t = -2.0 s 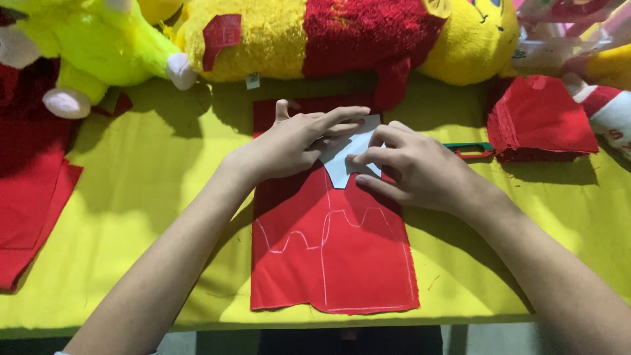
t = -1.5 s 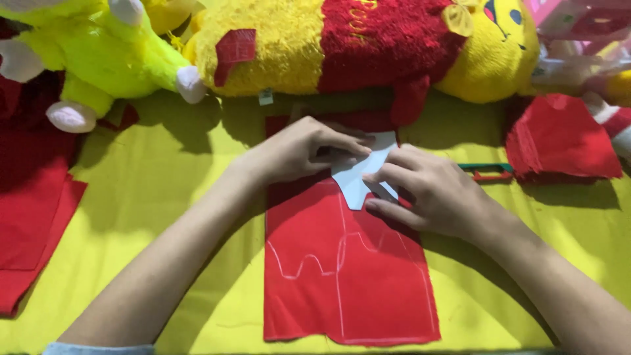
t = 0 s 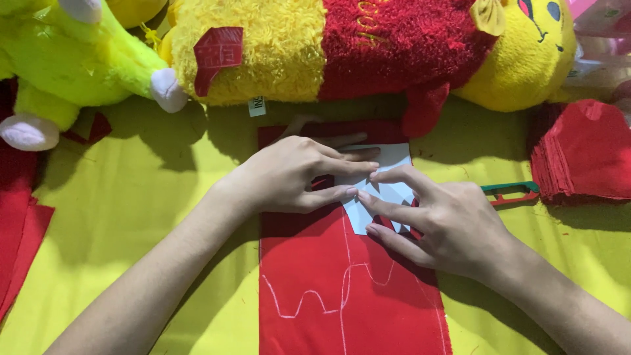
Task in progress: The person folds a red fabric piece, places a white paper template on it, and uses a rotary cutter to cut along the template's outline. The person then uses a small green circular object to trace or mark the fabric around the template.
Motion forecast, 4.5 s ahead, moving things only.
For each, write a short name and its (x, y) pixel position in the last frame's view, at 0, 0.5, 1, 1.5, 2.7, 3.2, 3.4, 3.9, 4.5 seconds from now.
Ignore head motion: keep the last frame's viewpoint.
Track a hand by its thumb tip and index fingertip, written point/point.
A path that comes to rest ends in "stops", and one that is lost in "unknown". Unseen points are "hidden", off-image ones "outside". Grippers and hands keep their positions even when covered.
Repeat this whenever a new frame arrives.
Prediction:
round green tailor's chalk: hidden hidden hidden (471, 158) (427, 186) (427, 186) (427, 186) (428, 186) hidden
left hand: (355, 195)/(378, 170) (364, 222)/(380, 174) (368, 222)/(376, 178) (371, 216)/(391, 181) (340, 180)/(387, 170) (355, 179)/(386, 171) (354, 184)/(383, 170) (361, 184)/(387, 170) (372, 212)/(390, 174)
right hand: (369, 226)/(359, 201) (370, 229)/(372, 200) (449, 164)/(431, 160) (460, 164)/(440, 139) (393, 224)/(378, 183) (391, 224)/(377, 183) (392, 224)/(378, 182) (391, 224)/(381, 182) (402, 211)/(387, 174)

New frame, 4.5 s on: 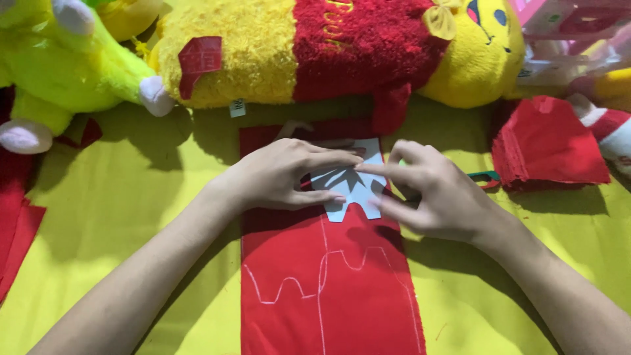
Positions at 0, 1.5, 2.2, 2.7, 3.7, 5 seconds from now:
round green tailor's chalk: hidden hidden (390, 134) (388, 133) (397, 169) (401, 172)
left hand: (344, 202)/(361, 167) (345, 197)/(356, 170) (342, 198)/(358, 169) (344, 190)/(369, 163) (351, 195)/(371, 162) (358, 195)/(372, 163)
right hand: (373, 201)/(358, 167) (401, 126)/(390, 126) (396, 129)/(395, 118) (393, 130)/(393, 119) (387, 169)/(389, 165) (397, 168)/(402, 166)

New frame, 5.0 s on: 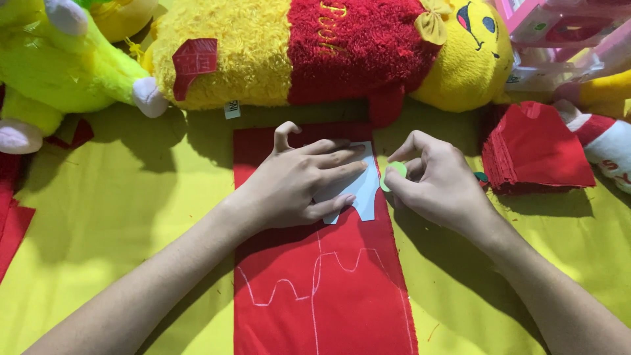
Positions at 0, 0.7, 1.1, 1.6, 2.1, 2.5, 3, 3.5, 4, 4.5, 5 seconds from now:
round green tailor's chalk: (393, 176) (391, 184) (388, 189) (385, 204) (405, 166) (392, 171) (388, 173) (387, 180) (386, 188) (386, 192) (383, 197)
right hand: (390, 172)/(394, 170) (383, 181)/(395, 179) (383, 191)/(393, 184) (381, 212)/(390, 206) (399, 158)/(406, 159) (384, 166)/(388, 160) (379, 170)/(380, 165) (389, 184)/(385, 169) (395, 200)/(385, 188) (395, 207)/(383, 194) (393, 212)/(381, 203)

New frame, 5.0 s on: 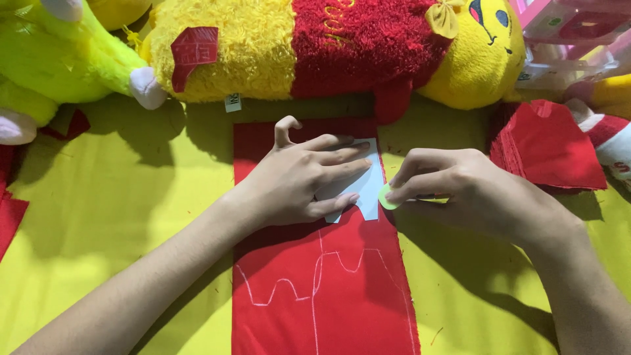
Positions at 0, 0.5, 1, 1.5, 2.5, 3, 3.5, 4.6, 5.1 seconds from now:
round green tailor's chalk: (389, 196) (399, 175) (383, 211) (382, 216) (380, 204) (370, 210) (367, 209) (360, 205) (361, 206)
right hand: (399, 212)/(387, 203) (405, 193)/(398, 179) (381, 223)/(379, 215) (383, 224)/(382, 220) (369, 201)/(361, 175) (364, 215)/(363, 200) (361, 214)/(359, 199) (352, 206)/(354, 211) (353, 208)/(368, 216)

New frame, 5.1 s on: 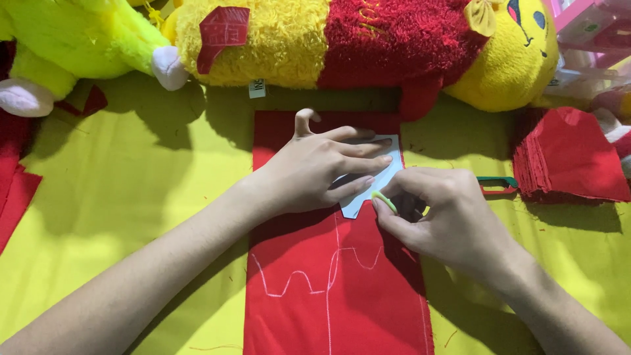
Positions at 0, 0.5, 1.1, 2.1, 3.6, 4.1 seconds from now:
round green tailor's chalk: (384, 201) (365, 201) (361, 230) (357, 217) (363, 198) (364, 197)
left hand: (374, 183)/(392, 163) (373, 181)/(390, 164) (372, 181)/(389, 165) (363, 188)/(389, 166) (347, 182)/(363, 170) (346, 184)/(365, 167)
right hand: (376, 203)/(390, 212) (369, 210)/(363, 203) (369, 235)/(360, 229) (359, 220)/(363, 216) (359, 202)/(366, 198) (358, 202)/(365, 195)

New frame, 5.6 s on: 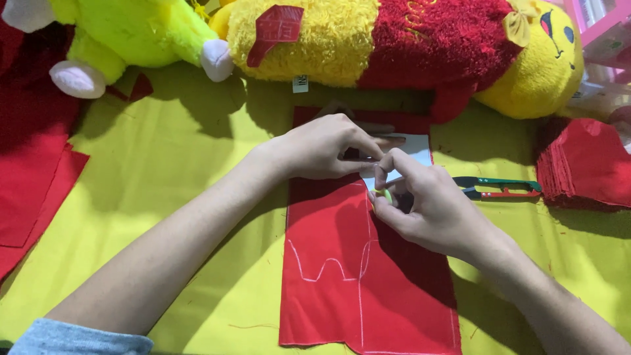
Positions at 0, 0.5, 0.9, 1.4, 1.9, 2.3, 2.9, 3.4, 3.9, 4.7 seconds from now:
round green tailor's chalk: (384, 196) (379, 189) (375, 180) (367, 171) (394, 160) (391, 180) (402, 176) (400, 165) (401, 149) (360, 170)
left hand: (377, 171)/(383, 169) (365, 165)/(385, 169) (369, 167)/(368, 173) (361, 163)/(378, 168) (375, 169)/(371, 171) (374, 164)/(391, 163) (390, 210)/(389, 201) (440, 274)/(405, 202) (440, 280)/(408, 197) (429, 276)/(401, 210)
right hand: (375, 201)/(383, 192) (372, 196)/(375, 180) (368, 185)/(373, 172) (359, 176)/(373, 160) (388, 159)/(399, 144) (380, 206)/(381, 187) (395, 199)/(388, 178) (404, 161)/(388, 164) (401, 151)/(389, 129) (357, 163)/(349, 158)

